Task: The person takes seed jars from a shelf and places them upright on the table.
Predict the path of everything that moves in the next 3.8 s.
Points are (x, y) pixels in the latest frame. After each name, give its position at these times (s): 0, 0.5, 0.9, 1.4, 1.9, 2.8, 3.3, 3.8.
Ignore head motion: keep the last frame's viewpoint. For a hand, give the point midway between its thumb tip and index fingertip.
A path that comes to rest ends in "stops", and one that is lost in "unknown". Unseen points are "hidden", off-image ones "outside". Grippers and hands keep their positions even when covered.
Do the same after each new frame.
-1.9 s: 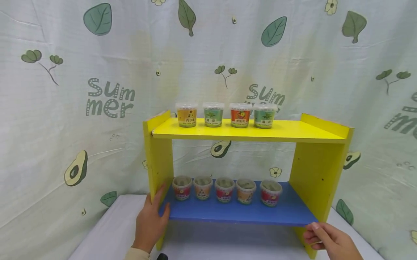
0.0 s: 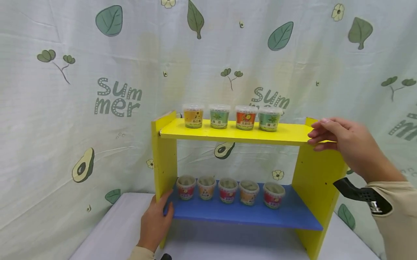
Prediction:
seed jar with teal label: (270, 119) (270, 119) (270, 119) (270, 119) (270, 119) (277, 111) (285, 106) (292, 105)
right hand: (321, 126) (307, 109) (297, 107) (279, 110) (272, 117) (282, 107) (291, 102) (297, 101)

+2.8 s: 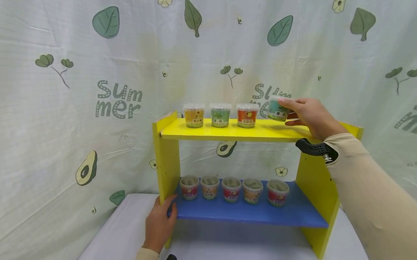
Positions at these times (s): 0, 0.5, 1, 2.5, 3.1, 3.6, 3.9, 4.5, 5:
seed jar with teal label: (279, 108) (286, 102) (293, 102) (298, 119) (287, 144) (275, 168) (268, 185) (250, 199) (229, 212)
right hand: (284, 104) (292, 98) (298, 97) (308, 109) (299, 136) (286, 164) (277, 179) (258, 194) (235, 206)

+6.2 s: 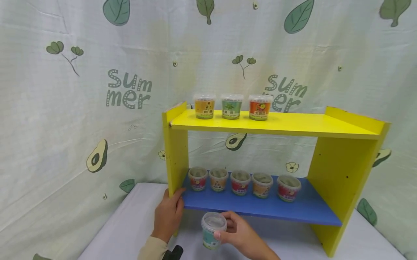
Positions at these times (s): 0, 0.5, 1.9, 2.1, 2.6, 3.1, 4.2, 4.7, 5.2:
seed jar with teal label: (213, 230) (207, 238) (197, 243) (197, 244) (198, 243) (200, 241) (196, 237) stops
right hand: (220, 226) (212, 234) (199, 241) (198, 242) (200, 240) (202, 239) (200, 237) (200, 241) (199, 242)

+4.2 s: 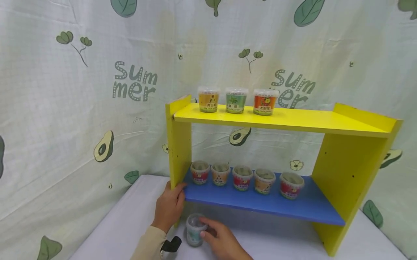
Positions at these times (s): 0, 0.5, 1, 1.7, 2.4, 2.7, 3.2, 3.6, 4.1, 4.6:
right hand: (200, 230) (199, 233) (199, 235) (205, 229) (209, 221) (211, 219) (217, 216) (240, 193) (261, 167) (283, 134)

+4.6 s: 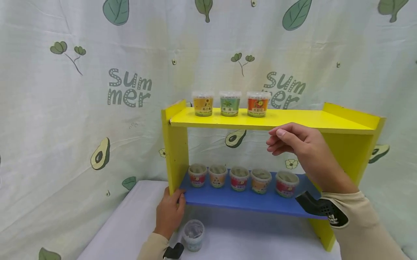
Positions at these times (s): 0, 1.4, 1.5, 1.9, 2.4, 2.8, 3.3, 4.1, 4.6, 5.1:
seed jar with red label: (258, 104) (258, 104) (258, 104) (258, 104) (257, 104) (261, 101) (264, 100) (270, 96) stops
right hand: (277, 134) (278, 90) (275, 90) (262, 90) (261, 93) (265, 89) (267, 88) (275, 84) (278, 82) (278, 81)

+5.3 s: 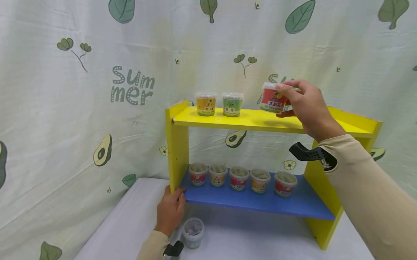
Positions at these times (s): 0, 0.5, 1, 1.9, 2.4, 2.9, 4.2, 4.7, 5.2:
seed jar with red label: (274, 98) (277, 100) (278, 102) (283, 120) (266, 154) (248, 191) (228, 214) (224, 223) (221, 229)
right hand: (281, 84) (285, 86) (288, 88) (295, 107) (278, 143) (256, 183) (233, 206) (228, 215) (224, 221)

